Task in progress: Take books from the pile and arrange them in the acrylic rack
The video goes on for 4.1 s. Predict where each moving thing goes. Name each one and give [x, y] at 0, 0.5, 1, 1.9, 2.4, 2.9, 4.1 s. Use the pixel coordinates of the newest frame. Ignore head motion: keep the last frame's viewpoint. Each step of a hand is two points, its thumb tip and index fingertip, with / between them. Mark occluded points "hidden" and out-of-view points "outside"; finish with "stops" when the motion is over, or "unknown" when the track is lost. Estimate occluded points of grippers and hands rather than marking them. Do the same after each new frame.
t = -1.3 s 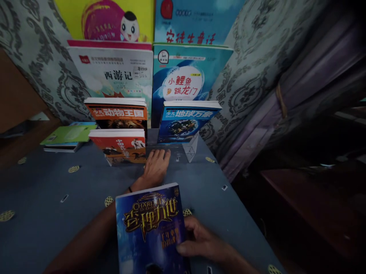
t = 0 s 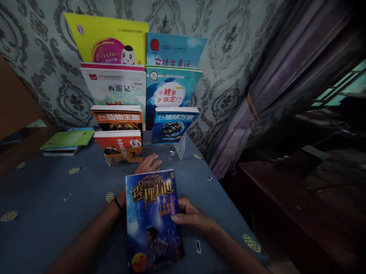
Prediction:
dark blue book with gold title: [154, 219] [169, 192] [169, 189] [174, 142] [172, 147] stops
left hand: [156, 167]/[160, 162] [149, 175]/[150, 177] [157, 185]/[157, 180] [155, 145]/[158, 142] [155, 151]/[158, 149] [154, 157]/[157, 147] [81, 146]/[83, 142]
right hand: [172, 219]/[161, 214] [178, 186]/[176, 184] [182, 186]/[178, 177] [182, 145]/[181, 138] [184, 147]/[183, 142] [185, 148]/[186, 140] [117, 199]/[115, 202]

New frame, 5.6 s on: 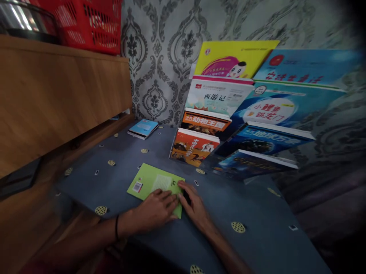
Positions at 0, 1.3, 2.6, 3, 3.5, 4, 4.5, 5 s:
green book with illustrated girl on cover: [157, 188] [159, 190] [165, 202] [166, 204] [167, 195] [169, 189] [170, 190] [171, 193]
left hand: [176, 216]/[177, 201] [148, 177]/[152, 169] [145, 184]/[154, 180] stops
right hand: [179, 194]/[175, 185] [164, 187]/[169, 173] [178, 195]/[176, 198] [140, 178]/[140, 169] [154, 183]/[156, 169] [166, 184]/[167, 171] [168, 183]/[169, 170] [169, 184]/[171, 171]

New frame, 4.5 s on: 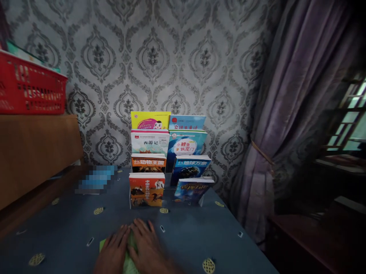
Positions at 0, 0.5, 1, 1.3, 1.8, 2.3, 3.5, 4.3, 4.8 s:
green book with illustrated girl on cover: [127, 260] [127, 264] outside outside outside outside outside [151, 264] outside
left hand: [112, 248]/[129, 231] [113, 247]/[129, 231] [116, 247]/[127, 230] [120, 244]/[127, 230] [137, 261]/[145, 245] outside outside [113, 259]/[117, 252] outside/[124, 267]
right hand: [127, 247]/[128, 225] [129, 248]/[130, 227] [134, 263]/[133, 238] outside/[136, 252] outside outside outside [175, 246]/[174, 255] outside/[136, 263]

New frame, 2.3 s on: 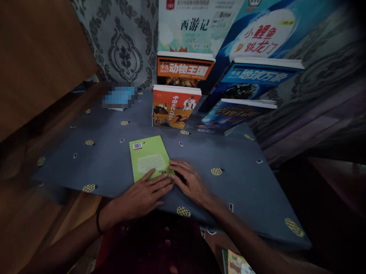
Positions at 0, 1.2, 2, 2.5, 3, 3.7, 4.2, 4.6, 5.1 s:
green book with illustrated girl on cover: [150, 164] [145, 178] [177, 161] [165, 172] [162, 172] [165, 173] [164, 177] [168, 169] [177, 152]
left hand: [163, 201]/[174, 186] [122, 203]/[137, 193] [143, 153]/[145, 150] [146, 164]/[151, 159] [146, 166]/[149, 159] [148, 162]/[152, 159] [167, 153]/[157, 156] [164, 144]/[153, 151] [150, 136]/[158, 143]
right hand: [172, 174]/[166, 169] [161, 220]/[153, 205] [208, 155]/[201, 161] [167, 168]/[160, 159] [176, 163]/[178, 150] [142, 224]/[135, 205] [159, 214]/[150, 208] [186, 172]/[206, 156] [193, 160]/[189, 154]

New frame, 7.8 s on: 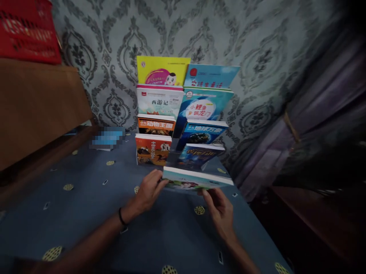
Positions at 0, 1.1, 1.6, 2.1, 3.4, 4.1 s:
green book with illustrated girl on cover: [194, 183] [202, 151] [198, 154] stops
left hand: [166, 179]/[164, 185] [183, 150]/[181, 152] [181, 152]/[178, 150] [180, 155]/[177, 154] stops
right hand: [202, 189]/[199, 193] [211, 154]/[208, 154] [208, 157]/[209, 153] [207, 159]/[204, 155] stops

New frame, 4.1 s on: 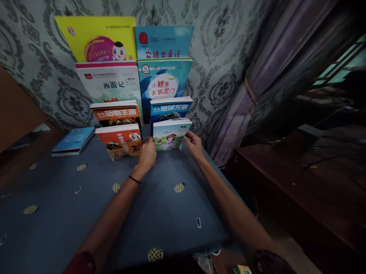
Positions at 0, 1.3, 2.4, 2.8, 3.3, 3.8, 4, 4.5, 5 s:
light blue book with barcode: [74, 140] [74, 140] [74, 140] [74, 140] [73, 141] [66, 166] [86, 186] [106, 193] [116, 189]
left hand: [153, 143]/[155, 141] [154, 152]/[156, 137] [96, 165]/[101, 159] [80, 149]/[75, 146] [77, 146]/[79, 149] [78, 168]/[77, 173] [95, 172]/[94, 178] [85, 184]/[85, 181] [90, 195]/[101, 177]
right hand: [182, 136]/[179, 132] [183, 139]/[182, 134] [156, 161]/[160, 171] [115, 195]/[128, 201] [116, 194]/[130, 199] [118, 196]/[130, 202] [116, 196]/[129, 202] [119, 195]/[128, 204] [95, 207]/[94, 193]

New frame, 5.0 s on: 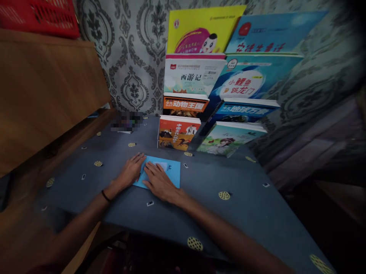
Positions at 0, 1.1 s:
left hand: [136, 169]/[147, 158] [148, 170]/[158, 163]
right hand: [144, 181]/[143, 169] [156, 178]/[162, 163]

